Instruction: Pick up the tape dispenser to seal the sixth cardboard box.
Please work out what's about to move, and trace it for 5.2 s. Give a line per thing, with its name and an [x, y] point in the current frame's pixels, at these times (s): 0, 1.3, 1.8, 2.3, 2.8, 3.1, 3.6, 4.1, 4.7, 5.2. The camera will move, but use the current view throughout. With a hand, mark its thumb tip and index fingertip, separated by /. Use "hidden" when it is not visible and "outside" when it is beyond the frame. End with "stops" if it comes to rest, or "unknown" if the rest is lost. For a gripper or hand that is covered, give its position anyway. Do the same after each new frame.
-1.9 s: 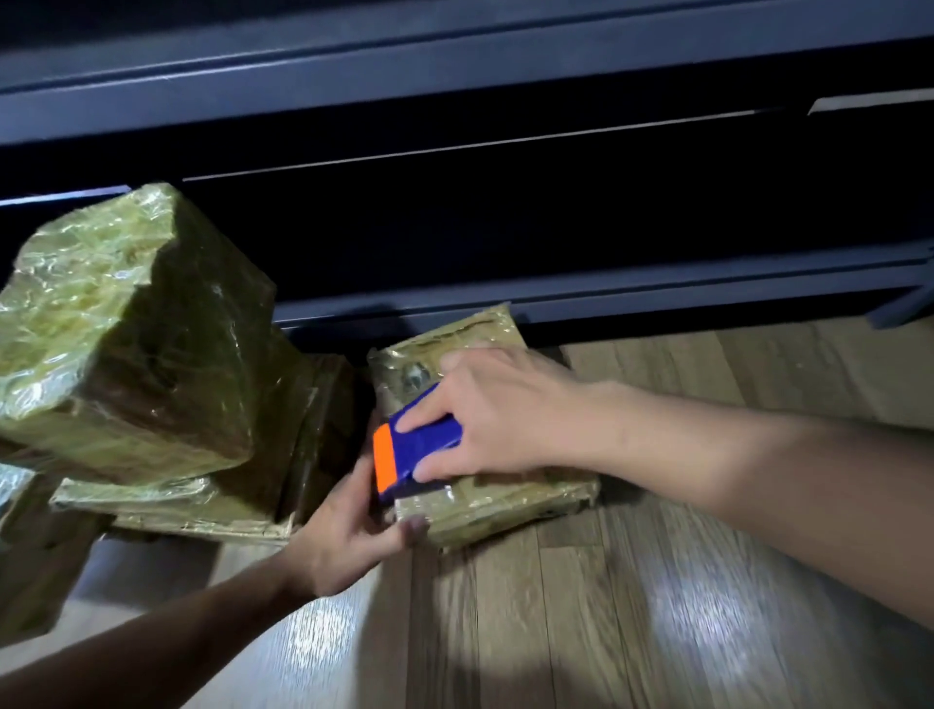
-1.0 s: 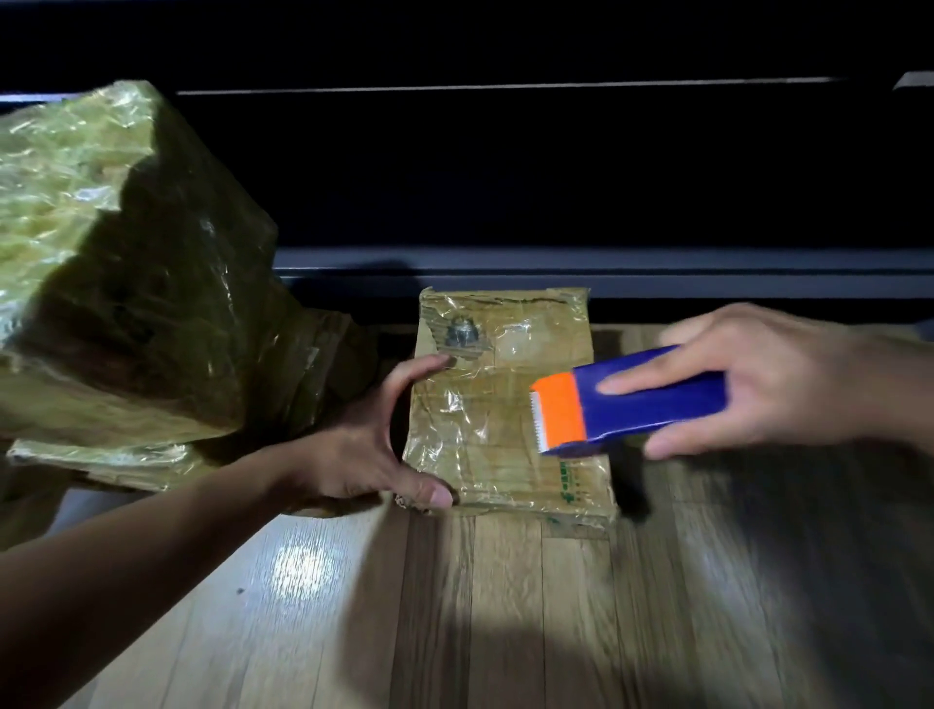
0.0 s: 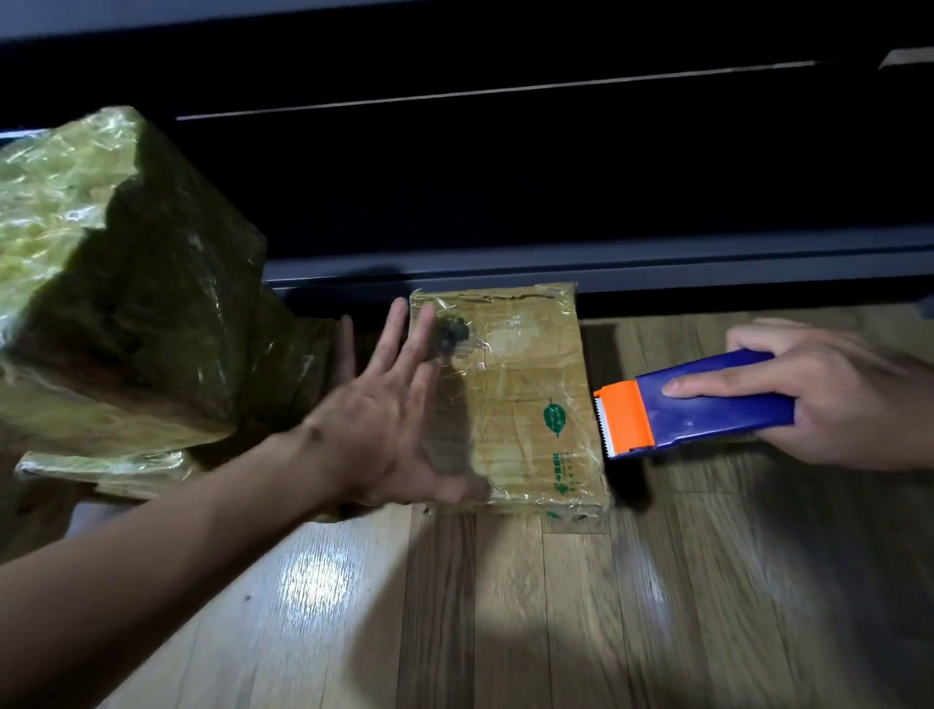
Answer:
blue and orange tape dispenser: [698, 405] [496, 407] [525, 420] [537, 410] [778, 423] [676, 433] [508, 439] [497, 438] [696, 434] [635, 449]
small taped cardboard box with green leaf logo and white label: [508, 402] [538, 410] [532, 400] [541, 395] [534, 391] [509, 392] [488, 419] [482, 413] [485, 408] [475, 411]
left hand: [486, 492]/[444, 331] [495, 514]/[431, 347] [517, 537]/[494, 360] [511, 522]/[497, 357] [498, 526]/[482, 352] [514, 505]/[483, 348] [425, 405]/[397, 347] [484, 557]/[447, 362] [452, 536]/[443, 353] [599, 452]/[484, 334]
right hand: [731, 435]/[655, 377] [528, 392]/[434, 390] [557, 397]/[444, 360] [566, 393]/[455, 352] [848, 495]/[732, 418] [704, 452]/[618, 379] [538, 407]/[432, 371] [522, 417]/[430, 377] [744, 465]/[647, 398] [649, 441]/[575, 391]

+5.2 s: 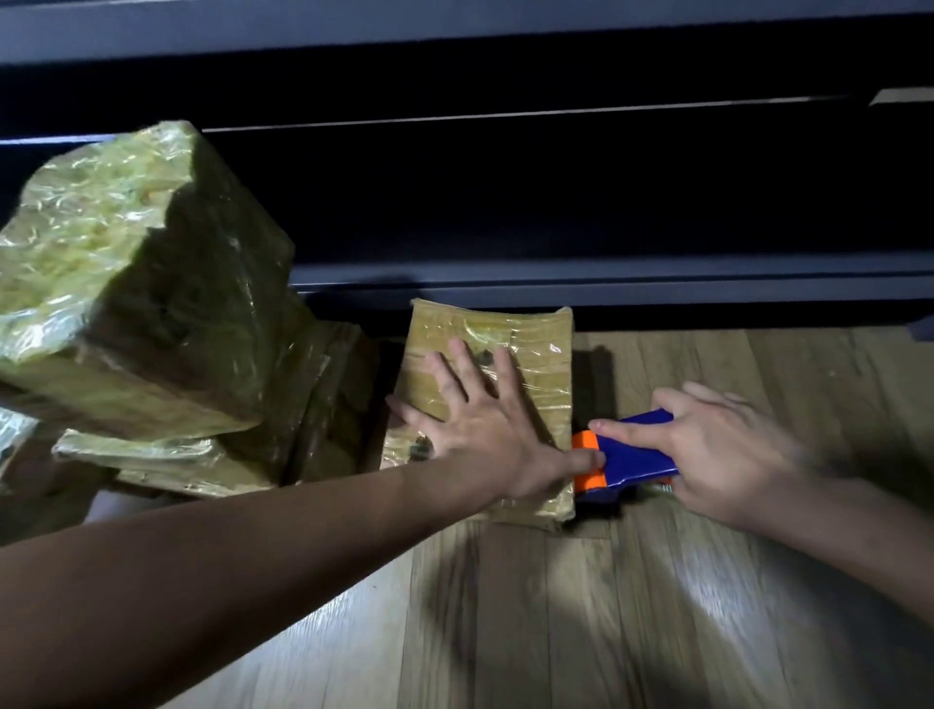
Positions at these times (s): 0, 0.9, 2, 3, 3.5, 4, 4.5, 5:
blue and orange tape dispenser: [636, 452] [553, 425] [593, 389] [548, 404] [466, 434] [525, 428] [664, 449] [579, 449]
small taped cardboard box with green leaf logo and white label: [485, 412] [505, 404] [570, 384] [489, 370] [484, 403] [499, 404] [481, 404] [473, 402]
left hand: [602, 454]/[495, 340] [456, 447]/[433, 373] [539, 489]/[541, 338] [481, 375]/[425, 320] [432, 377]/[449, 406] [474, 354]/[468, 368] [460, 353]/[455, 365] [391, 353]/[371, 363]
right hand: [649, 446]/[581, 396] [551, 394]/[536, 386] [592, 379]/[514, 330] [579, 426]/[512, 339] [502, 412]/[417, 369] [579, 408]/[468, 364] [710, 489]/[630, 407] [654, 459]/[550, 397]

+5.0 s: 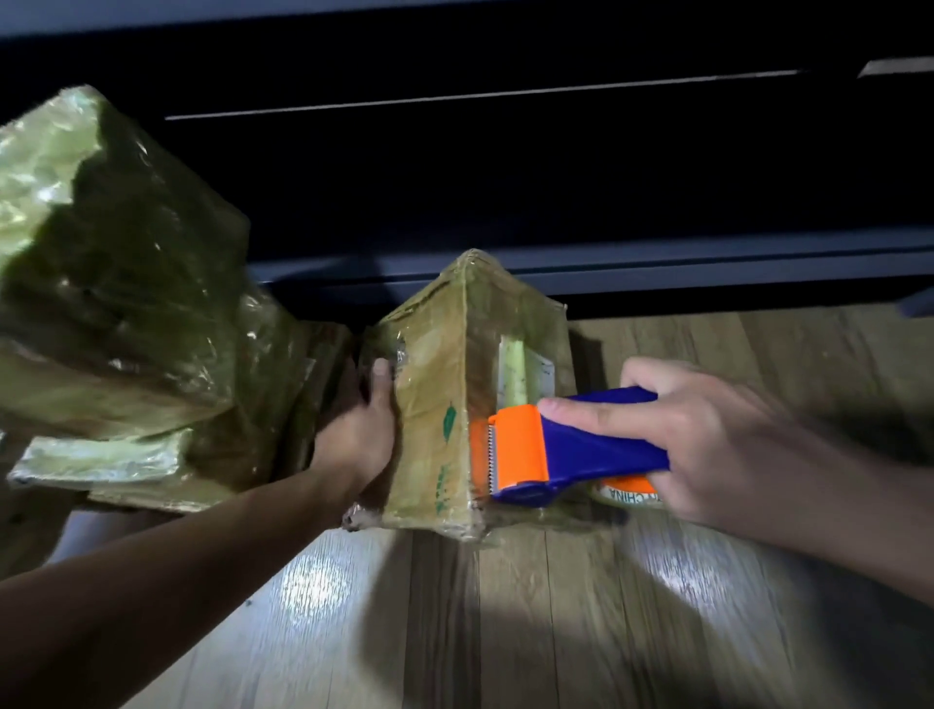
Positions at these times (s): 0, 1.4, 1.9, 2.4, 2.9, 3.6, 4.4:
blue and orange tape dispenser: [581, 446] [632, 448] [595, 450] [480, 460] [465, 471] [644, 437] [660, 403]
small taped cardboard box with green leaf logo and white label: [467, 398] [465, 394] [450, 386] [466, 409] [456, 414] [465, 418] [481, 415]
left hand: [379, 352]/[358, 362] [428, 376]/[411, 341] [538, 408]/[423, 292] [419, 415]/[431, 412] [431, 398]/[372, 327] [450, 420]/[389, 329] [488, 507]/[514, 424]
right hand: [658, 453]/[550, 394] [664, 487]/[586, 395] [646, 485]/[563, 408] [531, 433]/[433, 364] [517, 440]/[404, 400] [739, 436]/[608, 394] [671, 412]/[622, 339]

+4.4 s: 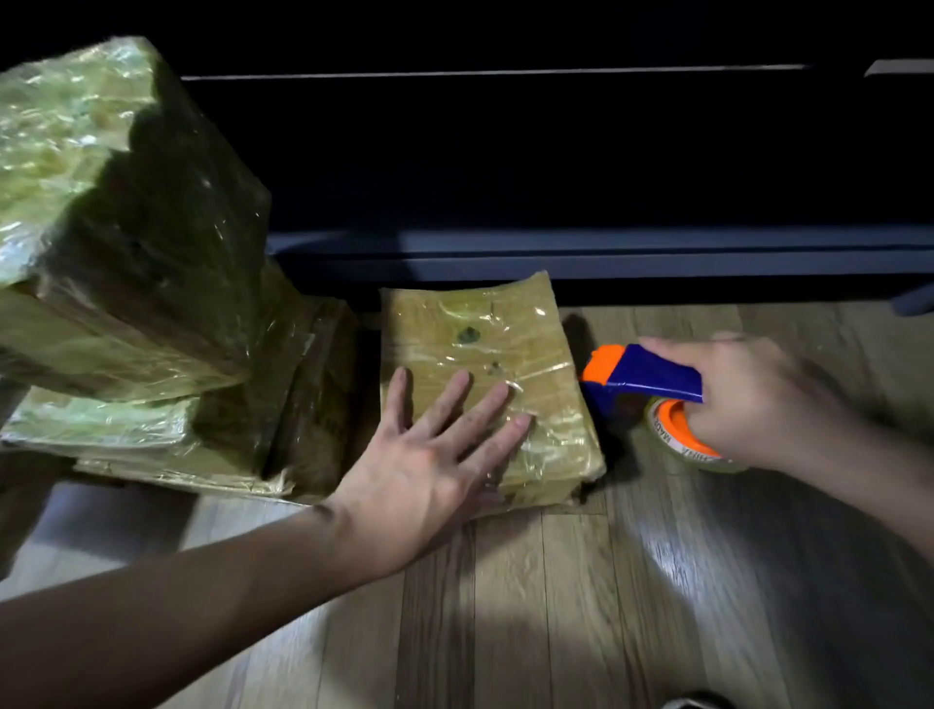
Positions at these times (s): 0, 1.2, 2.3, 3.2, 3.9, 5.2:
blue and orange tape dispenser: [664, 387] [680, 366] [672, 365] [731, 319] [644, 274] [643, 317]
small taped cardboard box with green leaf logo and white label: [485, 395] [498, 430] [501, 419] [574, 496] [558, 514] [473, 394]
left hand: [489, 487]/[518, 405] [425, 398]/[465, 341] [488, 498]/[524, 439] [455, 416]/[474, 417] [612, 445]/[576, 312] [478, 462]/[466, 328]
right hand: [675, 397]/[629, 323] [672, 381]/[689, 341] [667, 389]/[676, 353] [718, 351]/[728, 325] [629, 315]/[697, 262] [634, 334]/[684, 291]

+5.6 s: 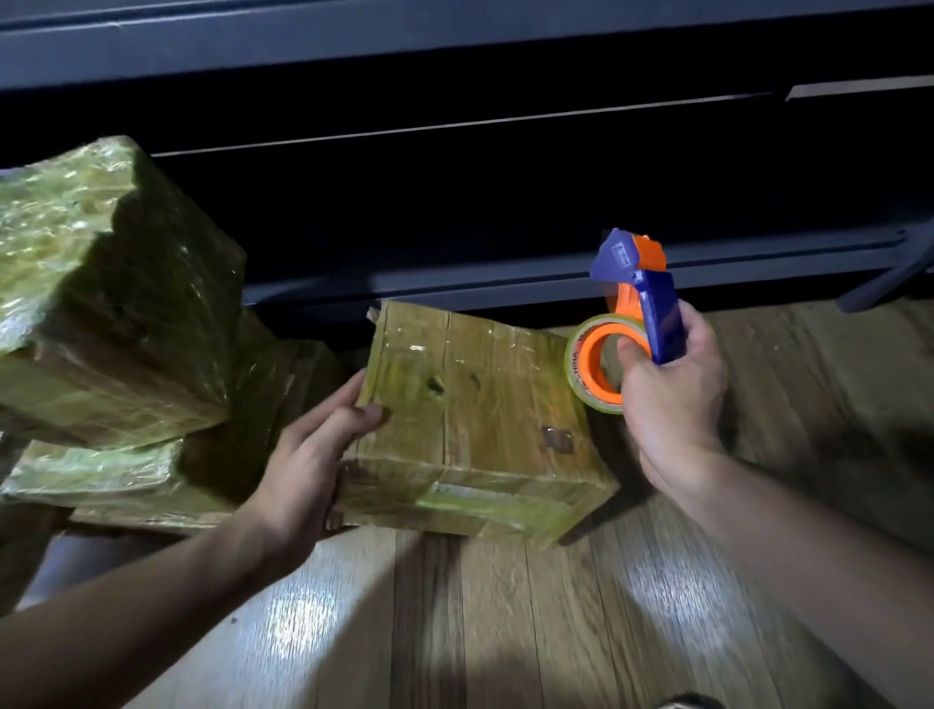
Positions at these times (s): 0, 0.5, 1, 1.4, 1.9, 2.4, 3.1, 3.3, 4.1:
blue and orange tape dispenser: [629, 322] [610, 338] [607, 341] [606, 341] [603, 343] [601, 345] [632, 336] [635, 326] [617, 347]
small taped cardboard box with green leaf logo and white label: [474, 424] [472, 439] [470, 441] [474, 440] [469, 440] [464, 440] [461, 424] [466, 443] [465, 440]
left hand: [374, 409]/[397, 364] [443, 495]/[429, 409] [457, 537]/[459, 491] [496, 535]/[513, 431] [473, 489]/[447, 425] [459, 520]/[454, 434] [399, 450]/[392, 397] [406, 380]/[405, 371] [452, 516]/[457, 429]
right hand: [616, 340]/[665, 301] [599, 355]/[638, 315] [598, 360]/[636, 315] [597, 358]/[637, 313] [597, 361]/[630, 316] [597, 365]/[626, 319] [624, 350]/[645, 321] [624, 348]/[656, 315] [604, 362]/[640, 324]

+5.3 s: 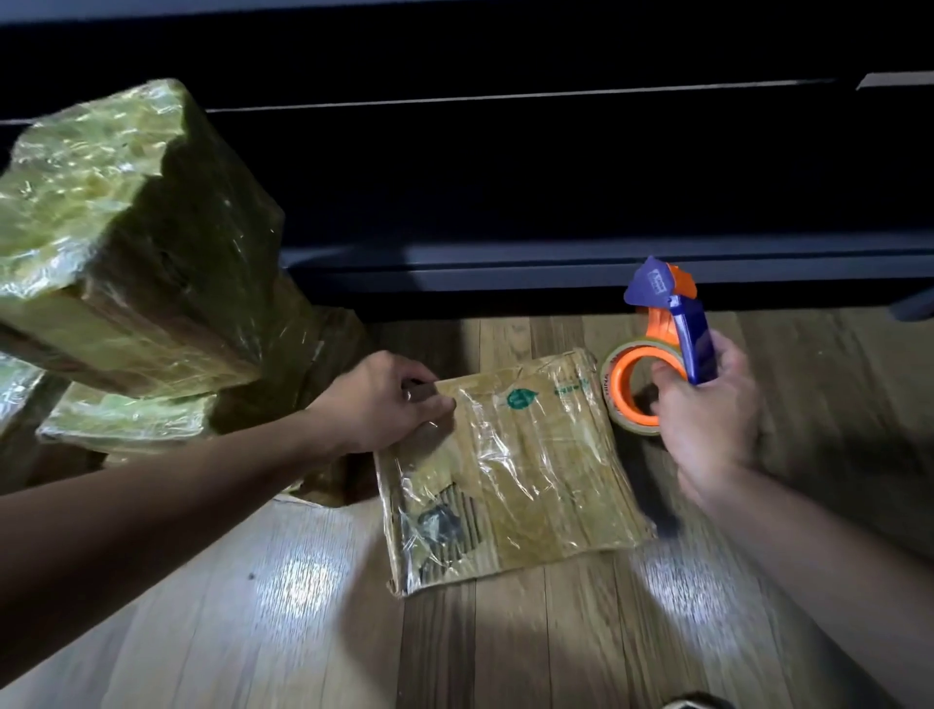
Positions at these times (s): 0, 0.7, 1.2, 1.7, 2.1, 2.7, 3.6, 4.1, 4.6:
blue and orange tape dispenser: [660, 346] [659, 352] [666, 350] [676, 343] [679, 345] [668, 360] [649, 392] [671, 396] [698, 340]
small taped cardboard box with green leaf logo and white label: [506, 468] [506, 461] [504, 444] [494, 421] [494, 420] [494, 419] [505, 359] [529, 400] [578, 434]
left hand: [455, 399]/[444, 393] [471, 561]/[454, 456] [448, 538]/[464, 470] [424, 487]/[444, 444] [423, 464]/[392, 392] [432, 424]/[423, 447] [533, 484]/[490, 360] [520, 526]/[530, 432] [524, 542]/[578, 502]
right hand: [647, 362]/[679, 328] [645, 365]/[668, 345] [650, 365]/[680, 342] [661, 358]/[702, 326] [662, 356]/[705, 322] [660, 373]/[694, 341] [643, 418]/[646, 398] [666, 415]/[677, 392] [708, 363]/[713, 330]

